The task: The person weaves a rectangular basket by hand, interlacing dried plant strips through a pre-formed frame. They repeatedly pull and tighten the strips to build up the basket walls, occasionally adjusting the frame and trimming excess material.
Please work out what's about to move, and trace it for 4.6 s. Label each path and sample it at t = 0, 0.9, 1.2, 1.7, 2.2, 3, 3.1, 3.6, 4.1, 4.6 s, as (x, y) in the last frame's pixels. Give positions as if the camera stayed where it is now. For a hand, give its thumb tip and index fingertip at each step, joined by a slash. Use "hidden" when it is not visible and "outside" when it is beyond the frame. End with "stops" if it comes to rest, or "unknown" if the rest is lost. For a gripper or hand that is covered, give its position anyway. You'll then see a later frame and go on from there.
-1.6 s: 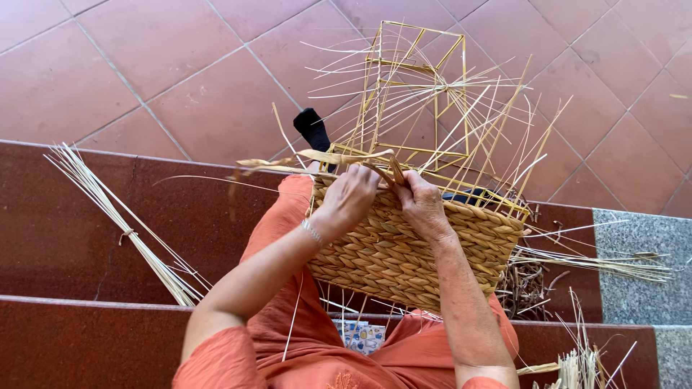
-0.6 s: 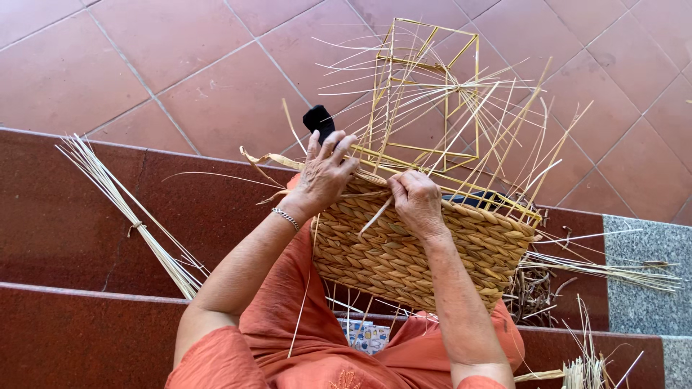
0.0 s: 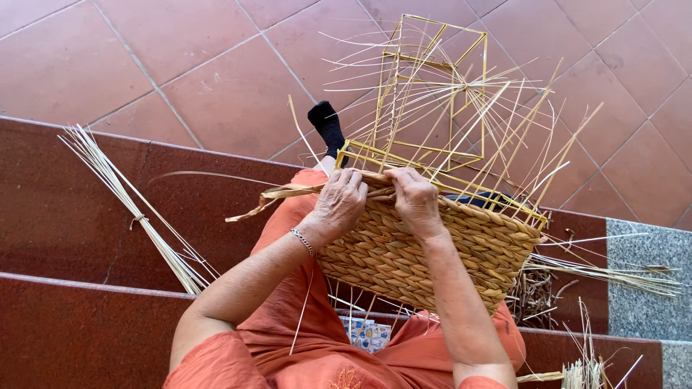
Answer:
woven rectangular basket: (427, 244) (424, 246) (428, 245) (427, 248) (404, 232) (416, 246) (429, 257) (409, 242) (413, 235) (412, 226)
long dried plant strip: hidden hidden hidden hidden hidden (535, 365) (504, 351) (209, 160) (247, 138) (272, 130)
dried plant strip: (314, 189) (300, 129) (310, 149) (329, 176) (299, 163) (309, 160) (304, 163) (304, 163) (346, 191) hidden
crinkled dried plant strip: (270, 199) (274, 194) (275, 179) (269, 192) (279, 183) (300, 180) (295, 185) (295, 185) (276, 171) (293, 171)
left hand: (357, 198)/(359, 190) (382, 148)/(383, 151) (369, 183)/(376, 180) (344, 175)/(332, 173) (334, 167)/(328, 168) (356, 195)/(367, 182) (407, 249)/(421, 236) (79, 100)/(93, 84) (350, 153)/(345, 149) (371, 169)/(366, 165)
right hand: (392, 177)/(388, 169) (394, 176)/(392, 170) (385, 175)/(385, 173) (384, 174)/(387, 173) (573, 334)/(573, 333) (534, 368)/(532, 358) (504, 348)/(505, 337) (387, 240)/(385, 231) (376, 168)/(381, 162) (378, 168)/(379, 164)

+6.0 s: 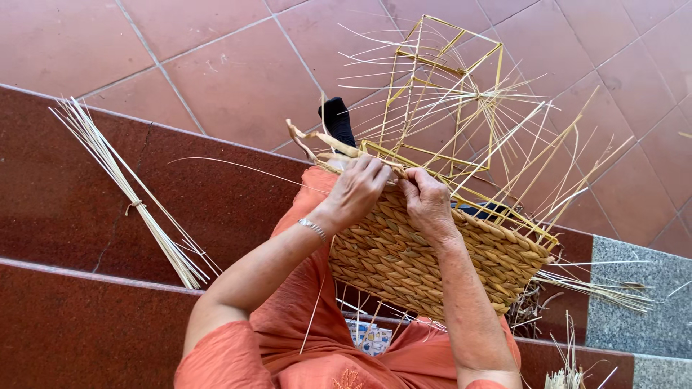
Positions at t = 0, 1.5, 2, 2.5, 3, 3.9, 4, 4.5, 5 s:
long dried plant strip: (337, 147) (343, 173) (310, 160) (370, 121) (337, 129) (259, 187) (279, 201) (270, 194) (280, 188)
crinkled dried plant strip: (311, 153) (268, 175) (274, 175) (319, 145) (334, 164) (360, 198) (360, 201) (363, 197) (366, 197)
left hand: (378, 182)/(384, 167) (341, 166)/(338, 161) (337, 193)/(340, 185) (370, 167)/(373, 157) (350, 148)/(361, 162) (343, 173)/(341, 162) (343, 171)/(340, 151) (336, 180)/(343, 160) (335, 188)/(348, 171)
right hand: (402, 180)/(403, 175) (388, 171)/(396, 169) (389, 186)/(381, 171) (389, 184)/(382, 174) (388, 172)/(387, 165) (379, 171)/(378, 172) (376, 173)/(377, 170) (375, 164)/(377, 159) (368, 169)/(372, 172)

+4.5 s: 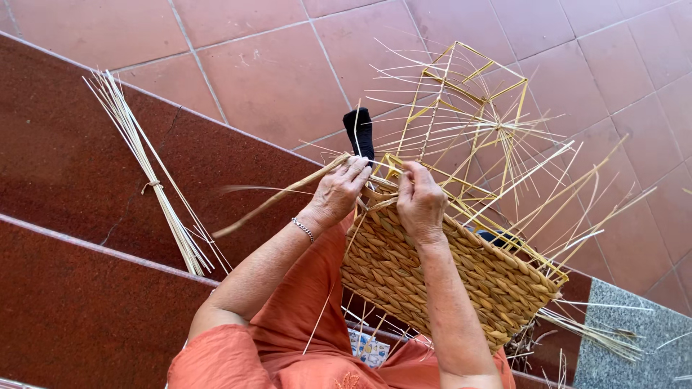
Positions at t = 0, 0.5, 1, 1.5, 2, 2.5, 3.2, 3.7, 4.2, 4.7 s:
long dried plant strip: (294, 186) (304, 181) (325, 144) (360, 164) (311, 166) (361, 178) (400, 130) (414, 137) (420, 151) (418, 166)
crinkled dried plant strip: (378, 204) (382, 204) (368, 191) (379, 199) (377, 197) (348, 182) (305, 161) (298, 170) (268, 212) (294, 202)
left hand: (358, 182)/(367, 165) (357, 190)/(373, 175) (320, 147)/(316, 145) (374, 179)/(372, 166) (372, 176)/(363, 173) (367, 188)/(364, 181) (385, 177)/(394, 173) (382, 195)/(387, 194) (388, 179)/(396, 184) (357, 154)/(359, 166)
right hand: (400, 172)/(403, 168) (393, 176)/(396, 180) (391, 189)/(391, 192) (399, 188)/(401, 181) (399, 176)/(418, 167) (394, 193)/(392, 177) (383, 209)/(389, 200) (386, 210)/(388, 203) (372, 203)/(386, 193) (396, 192)/(407, 183)

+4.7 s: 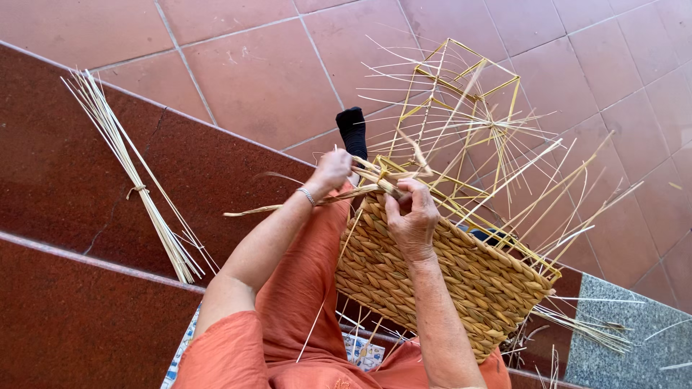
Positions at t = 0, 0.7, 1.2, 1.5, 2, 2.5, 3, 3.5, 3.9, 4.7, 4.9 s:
woven rectangular basket: (439, 268) (437, 267) (437, 274) (450, 278) (442, 274) (442, 268) (443, 269) (439, 263) (435, 267) (435, 271) (433, 273)
long dried plant strip: (411, 168) (340, 153) (305, 139) (338, 204) (449, 245) (426, 242) (390, 249) (387, 258) stops
crinkled dried plant strip: (287, 205) (301, 194) (301, 194) (301, 194) (301, 194) (290, 111) (363, 134) (382, 227) (382, 231) (389, 238) (387, 240)
left hand: (349, 155)/(352, 167) (310, 144)/(315, 154) (231, 102)/(258, 116) (399, 261)/(405, 267) (369, 211)/(370, 206) (373, 170)/(367, 168) (379, 170)/(376, 171) (380, 173)/(372, 160) (375, 165)/(377, 160) (369, 180)/(373, 178) (370, 179)/(374, 180)
right hand: (390, 194)/(400, 185) (423, 272)/(426, 269) (418, 278)/(421, 271) (424, 219)/(401, 219) (428, 229)/(427, 227) (419, 240)/(416, 234) (383, 252)/(387, 248) (402, 187)/(396, 177) (393, 183)/(392, 180) (368, 193)/(364, 172) (386, 199)/(386, 196)

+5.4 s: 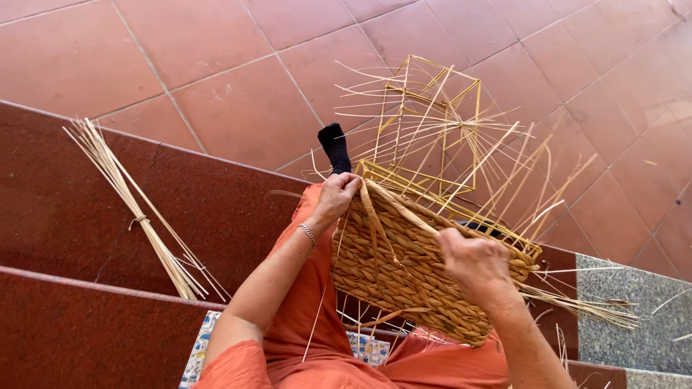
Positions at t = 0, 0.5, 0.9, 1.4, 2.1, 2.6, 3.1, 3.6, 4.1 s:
long dried plant strip: (375, 243) (384, 222) (431, 194) (446, 206) (430, 200) (409, 204) (477, 247) (475, 251) (439, 211)
left hand: (358, 180)/(359, 181) (390, 171)/(387, 168) (374, 178)/(389, 174) (385, 178)/(383, 174) (371, 193)/(374, 188) (380, 165)/(380, 158) (385, 170)/(392, 167) (398, 182)/(395, 178) (381, 187)/(387, 182)
right hand: (438, 241)/(448, 251) (373, 225)/(396, 202) (414, 193)/(413, 187) (417, 197)/(417, 195) (390, 187)/(399, 186) (398, 192)/(406, 195) (410, 212)/(412, 210) (423, 198)/(429, 204) (403, 197)/(416, 202)

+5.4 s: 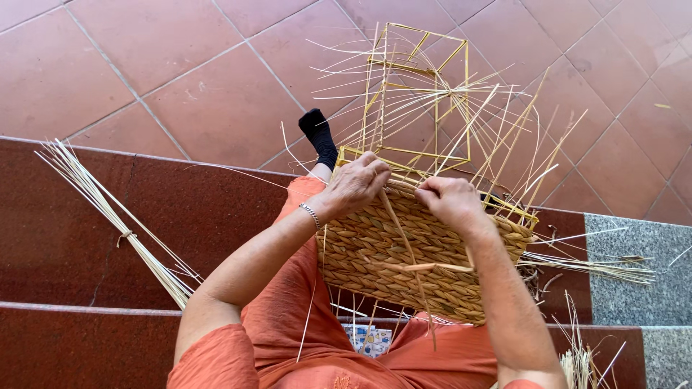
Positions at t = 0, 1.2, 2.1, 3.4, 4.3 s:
woven rectangular basket: (424, 242) (421, 243) (421, 244) (410, 235) (415, 240)
long dried plant strip: (460, 232) (466, 219) (427, 186) (432, 215) (421, 226)
left hand: (388, 178)/(385, 174) (384, 159)/(391, 146) (403, 185)/(402, 177) (388, 173)/(385, 169) (388, 184)/(390, 180)
right hand: (416, 194)/(417, 192) (469, 236)/(485, 228) (422, 191)/(428, 185) (499, 370)/(501, 373) (482, 248)/(487, 244)

